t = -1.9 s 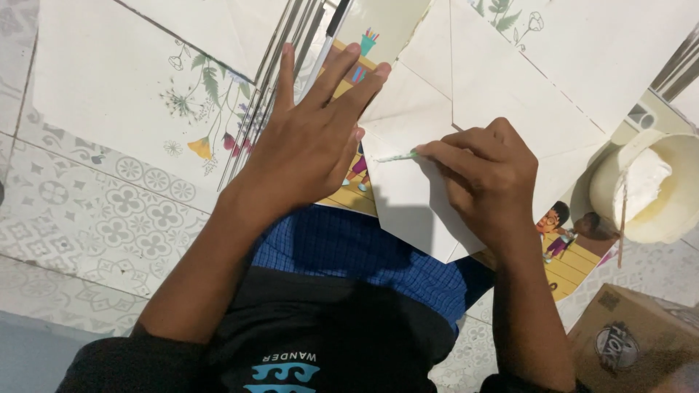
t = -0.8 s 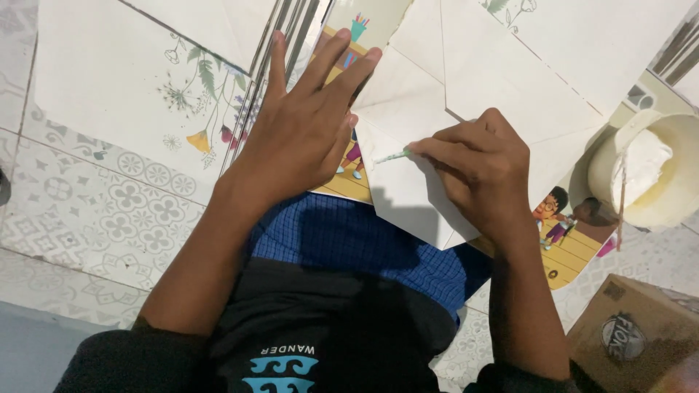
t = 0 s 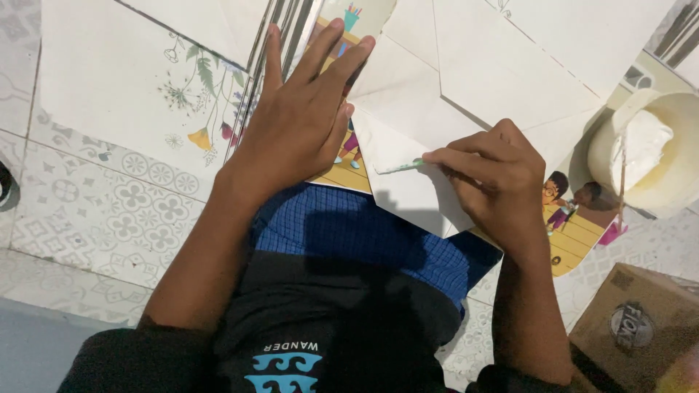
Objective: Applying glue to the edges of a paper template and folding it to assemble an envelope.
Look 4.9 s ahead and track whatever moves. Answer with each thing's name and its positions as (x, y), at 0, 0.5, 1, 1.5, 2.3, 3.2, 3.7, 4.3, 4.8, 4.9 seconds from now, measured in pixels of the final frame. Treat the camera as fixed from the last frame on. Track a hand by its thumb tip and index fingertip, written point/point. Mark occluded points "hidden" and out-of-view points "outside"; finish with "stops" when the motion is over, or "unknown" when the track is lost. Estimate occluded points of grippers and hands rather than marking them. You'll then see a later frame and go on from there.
white floral paper envelope: (485, 87) (494, 91) (492, 91) (489, 92) (489, 97) (491, 113) (487, 118) (486, 117) (491, 117) (492, 113)
green glue brush: (410, 165) (412, 179) (409, 185) (408, 171) (442, 176) outside (698, 195) (670, 198) stops
left hand: (343, 104)/(363, 44) (349, 105)/(368, 44) (347, 105)/(366, 43) (347, 105)/(365, 46) (348, 107)/(368, 49) (348, 120)/(381, 51) (355, 131)/(380, 63) (354, 154)/(384, 84) (376, 165)/(384, 81) (378, 156)/(383, 77)
right hand: (442, 172)/(429, 154) (425, 187)/(420, 174) (422, 193)/(416, 178) (421, 176)/(418, 162) (457, 181)/(459, 167) (680, 227)/(676, 228) (663, 210)/(675, 213) (684, 237)/(681, 237) (472, 284)/(482, 260) (469, 260)/(483, 240)

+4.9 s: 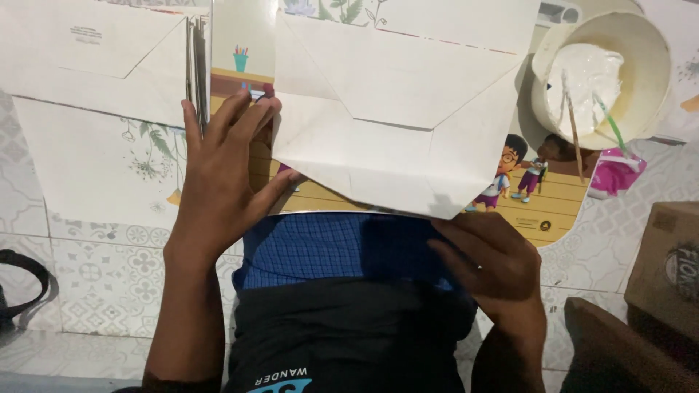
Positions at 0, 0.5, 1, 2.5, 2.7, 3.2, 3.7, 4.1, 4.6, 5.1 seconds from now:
white floral paper envelope: (395, 98) (394, 87) (396, 84) (390, 86) (391, 85) (386, 88) (386, 91) (385, 89) (382, 94) (378, 91)
left hand: (302, 173)/(272, 104) (303, 145)/(270, 85) (301, 145)/(281, 92) (379, 168)/(374, 102) (379, 168)/(374, 100) (387, 169)/(403, 105) (393, 166)/(401, 105) (391, 177)/(430, 124) (389, 171)/(428, 119) (406, 173)/(426, 121)
right hand: (433, 246)/(437, 223) (370, 181)/(366, 151) (360, 178)/(362, 123) (392, 179)/(416, 117) (402, 182)/(428, 121) (397, 178)/(421, 116) (422, 201)/(442, 148) (415, 198)/(432, 144) (435, 216)/(450, 171) (442, 234)/(462, 187)

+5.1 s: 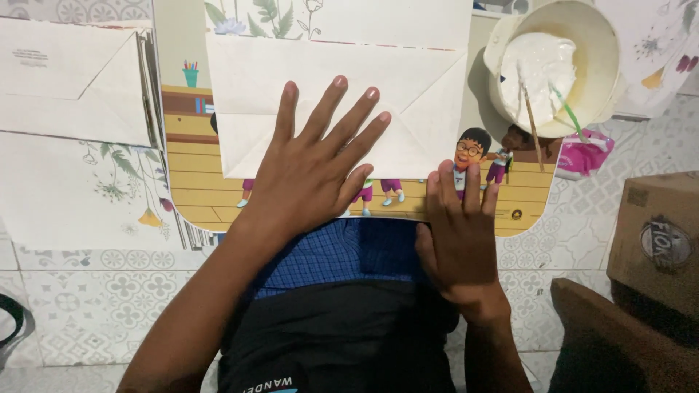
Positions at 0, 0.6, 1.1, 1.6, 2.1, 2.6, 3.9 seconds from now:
white floral paper envelope: (336, 87) (335, 81) (335, 78) (339, 77) (338, 75) (322, 86) (315, 91)
left hand: (371, 166)/(385, 112) (364, 164)/(366, 102) (327, 160)/(316, 99) (288, 187)/(269, 126) (255, 226)/(228, 163) (323, 168)/(317, 107) (328, 172)/(352, 111)
right hand: (418, 223)/(431, 174) (366, 189)/(373, 127) (353, 182)/(360, 120) (356, 181)/(358, 117) (358, 180)/(358, 118) (337, 205)/(337, 145) (372, 203)/(374, 147)

